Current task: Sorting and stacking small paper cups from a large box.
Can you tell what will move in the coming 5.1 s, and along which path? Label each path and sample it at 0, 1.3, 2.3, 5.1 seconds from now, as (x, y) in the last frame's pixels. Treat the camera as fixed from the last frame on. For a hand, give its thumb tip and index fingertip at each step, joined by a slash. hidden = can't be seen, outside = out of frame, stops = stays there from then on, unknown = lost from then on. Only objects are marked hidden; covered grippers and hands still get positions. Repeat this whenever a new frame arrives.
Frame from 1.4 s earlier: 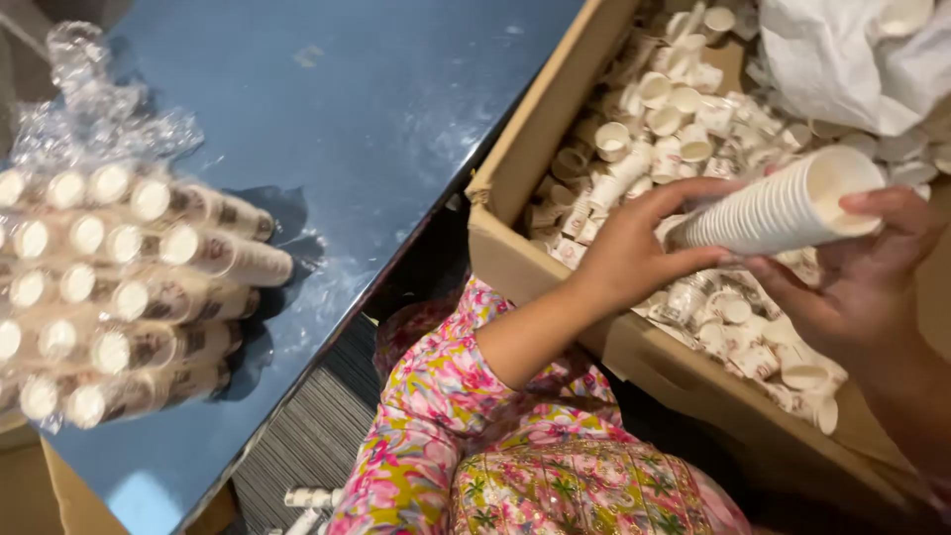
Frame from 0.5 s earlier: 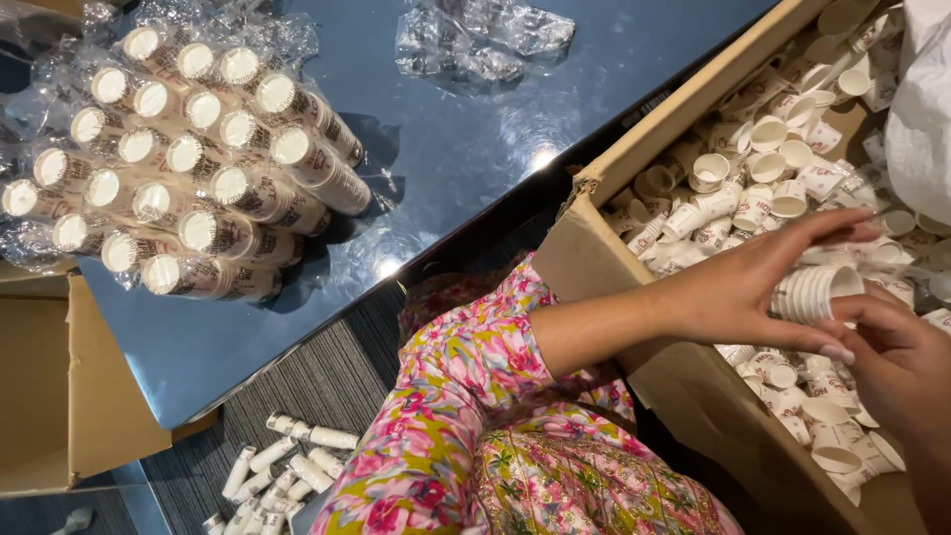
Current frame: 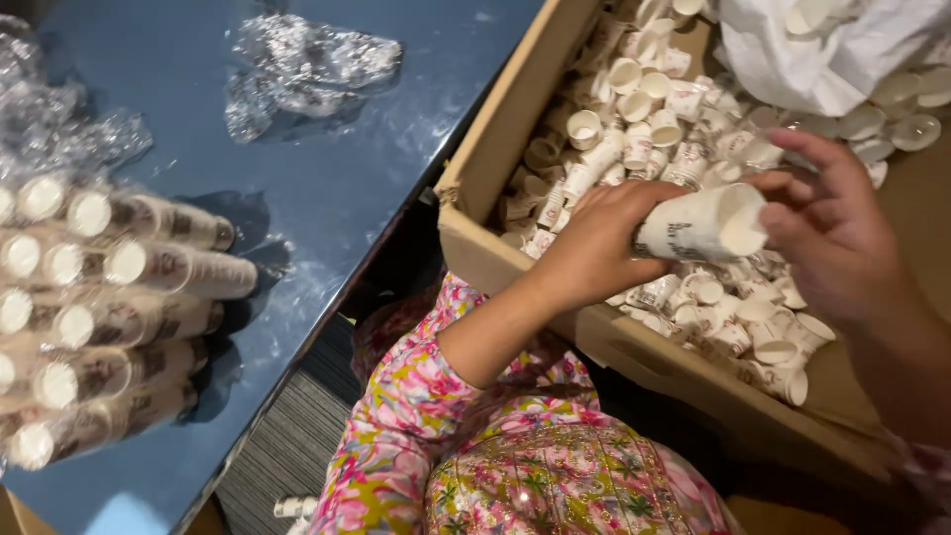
tall paper cup stack in clear sleeve: (698, 226) (692, 232) (701, 234) (52, 403)
left hand: (673, 267)/(683, 194) (657, 271)/(680, 193) (678, 285)/(670, 242) (136, 401)/(69, 402)
right hand: (766, 217)/(782, 138) (745, 233)/(744, 187) (678, 285)/(692, 242) unknown

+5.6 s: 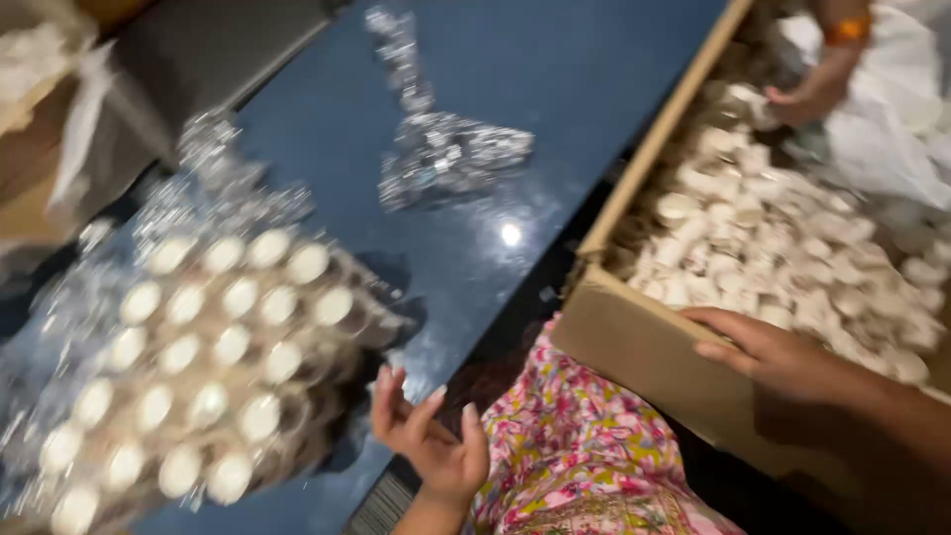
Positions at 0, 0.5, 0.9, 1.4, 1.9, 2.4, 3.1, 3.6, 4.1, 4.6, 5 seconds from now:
short stack of nested paper cups: hidden hidden hidden hidden hidden (821, 219) (844, 234) (804, 226) (839, 250) (839, 232) (820, 234)
small white printed paper cup: hidden hidden hidden hidden hidden hidden hidden hidden hidden (858, 207) (833, 224)
left hand: (459, 399)/(430, 388) (797, 249)/(825, 184) (775, 244)/(794, 181) (810, 259)/(829, 202) (809, 267)/(829, 176) (794, 264)/(836, 176) (814, 264)/(879, 204) (782, 250)/(805, 215) (812, 275)/(844, 246) (809, 258)/(881, 172) (785, 257)/(865, 171)
right hand: (708, 346)/(691, 313) (875, 313)/(878, 285) (762, 246)/(765, 223) (831, 295)/(826, 304) (811, 269)/(805, 252) (842, 286)/(833, 252) (850, 252)/(853, 233) (795, 294)/(800, 285) (781, 278)/(790, 276) (864, 231)/(860, 214) (858, 218)/(849, 201)

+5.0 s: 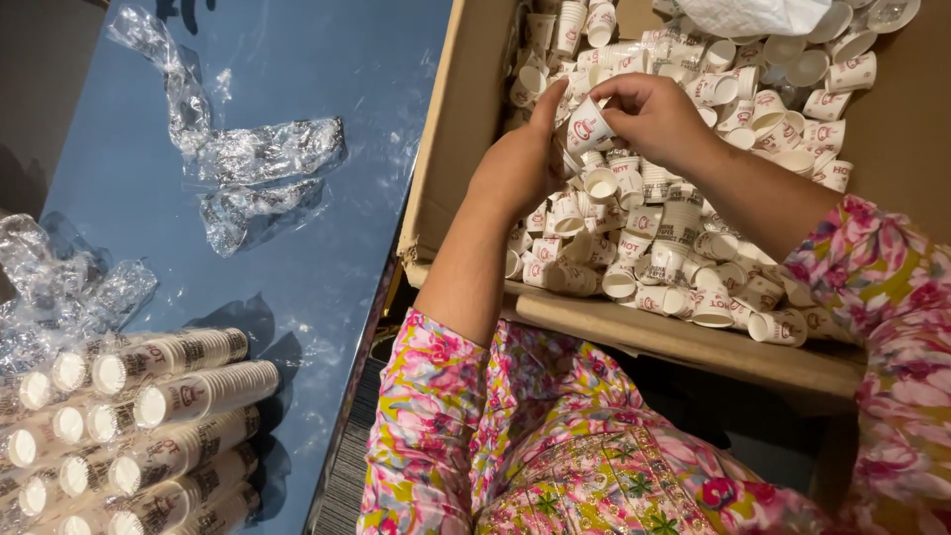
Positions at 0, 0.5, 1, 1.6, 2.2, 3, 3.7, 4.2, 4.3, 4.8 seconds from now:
short stack of nested paper cups: (566, 149) (570, 155) (567, 190) (547, 129) (522, 181) (545, 202) (539, 196) (537, 210) (538, 210) (552, 221)
small white printed paper cup: hidden hidden hidden hidden hidden hidden hidden (585, 131) (568, 171) hidden
left hand: (556, 182)/(560, 79) (560, 179)/(571, 132) (555, 213)/(565, 179) (547, 165)/(528, 79) (523, 219)/(512, 151) (538, 236)/(532, 142) (535, 237)/(537, 160) (544, 244)/(506, 140) (547, 246)/(505, 135) (544, 262)/(560, 177)
right hand: (600, 112)/(589, 101) (583, 174)/(571, 158) (593, 220)/(584, 214) (588, 98)/(590, 103) (581, 215)/(580, 209) (559, 174)/(553, 165) (609, 229)/(582, 199) (592, 111)/(577, 105) (577, 144)/(556, 142) (561, 219)/(531, 149)

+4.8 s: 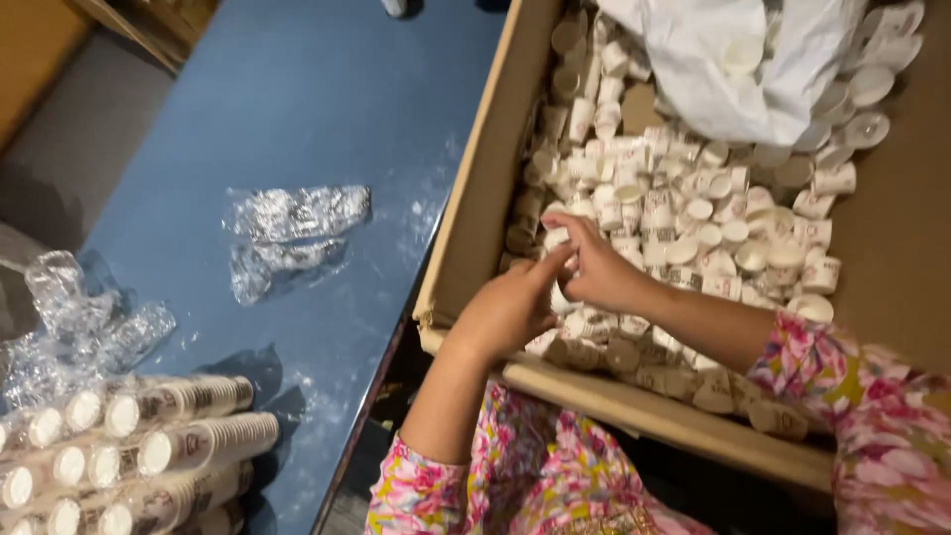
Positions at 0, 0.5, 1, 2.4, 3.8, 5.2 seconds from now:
short stack of nested paper cups: (562, 282) (565, 284) (558, 278) (540, 247) (539, 265) (559, 275)
left hand: (553, 320)/(572, 244) (560, 317)/(566, 253) (565, 307)/(556, 246) (549, 276)/(529, 219) (545, 294)/(528, 241) (563, 302)/(566, 246)
right hand: (570, 282)/(545, 217) (592, 332)/(584, 326) (583, 296)/(575, 284) (576, 299)/(556, 269) (582, 224)/(580, 221) (567, 345)/(558, 335)

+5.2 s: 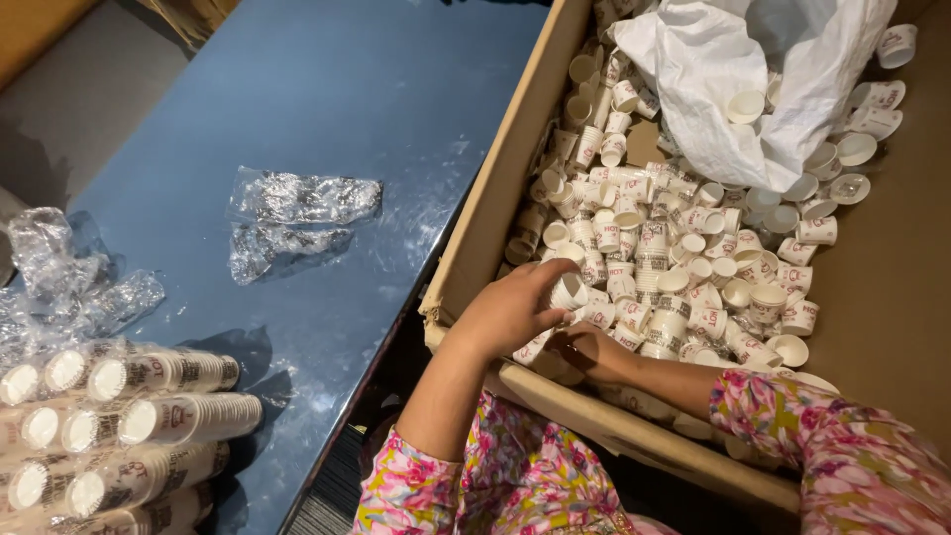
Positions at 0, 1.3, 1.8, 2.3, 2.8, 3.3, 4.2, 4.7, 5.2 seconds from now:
short stack of nested paper cups: (565, 293) (566, 289) (566, 281) (562, 277) (558, 275) (559, 312) (550, 289) (543, 280) (535, 260)
few nested cups with dark print: hidden hidden hidden hidden hidden hidden hidden (576, 318) (596, 254)
left hand: (566, 319)/(574, 266) (569, 315)/(577, 233) (567, 311)/(568, 253) (564, 305)/(559, 246) (560, 316)/(545, 232) (569, 342)/(561, 288) (564, 320)/(545, 267) (565, 303)/(537, 261) (560, 285)/(531, 245)
right hand: (558, 366)/(549, 355) (566, 312)/(563, 278) (590, 314)/(586, 286) (576, 287)/(581, 254) (581, 250)/(577, 236) (565, 311)/(537, 254) (583, 386)/(571, 373) (581, 333)/(566, 302) (602, 282)/(579, 229)

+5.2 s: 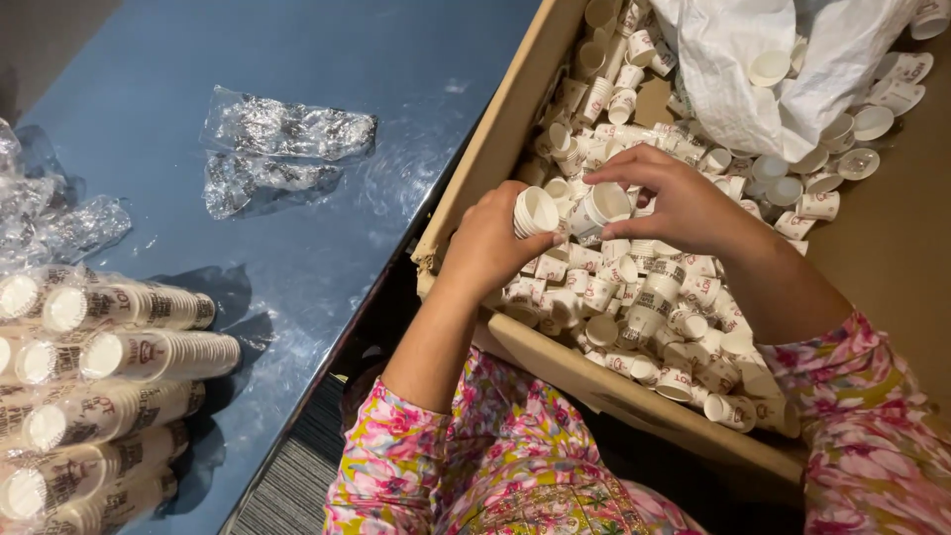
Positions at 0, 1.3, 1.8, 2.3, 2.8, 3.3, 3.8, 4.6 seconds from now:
short stack of nested paper cups: (533, 214) (548, 270) (551, 269) (544, 251) (552, 254) (551, 251) (556, 246) (532, 240)
left hand: (557, 243)/(530, 197) (564, 254)/(547, 251) (564, 246)/(545, 250) (541, 201)/(552, 230) (565, 229)/(541, 239) (562, 225)/(538, 232) (558, 214)/(545, 229) (543, 213)/(534, 219)
right hand: (603, 242)/(584, 184) (564, 306)/(550, 272) (562, 300)/(552, 285) (592, 259)/(589, 248) (576, 281)/(576, 260) (555, 341)/(555, 334) (597, 223)/(596, 200) (587, 221)/(581, 199)

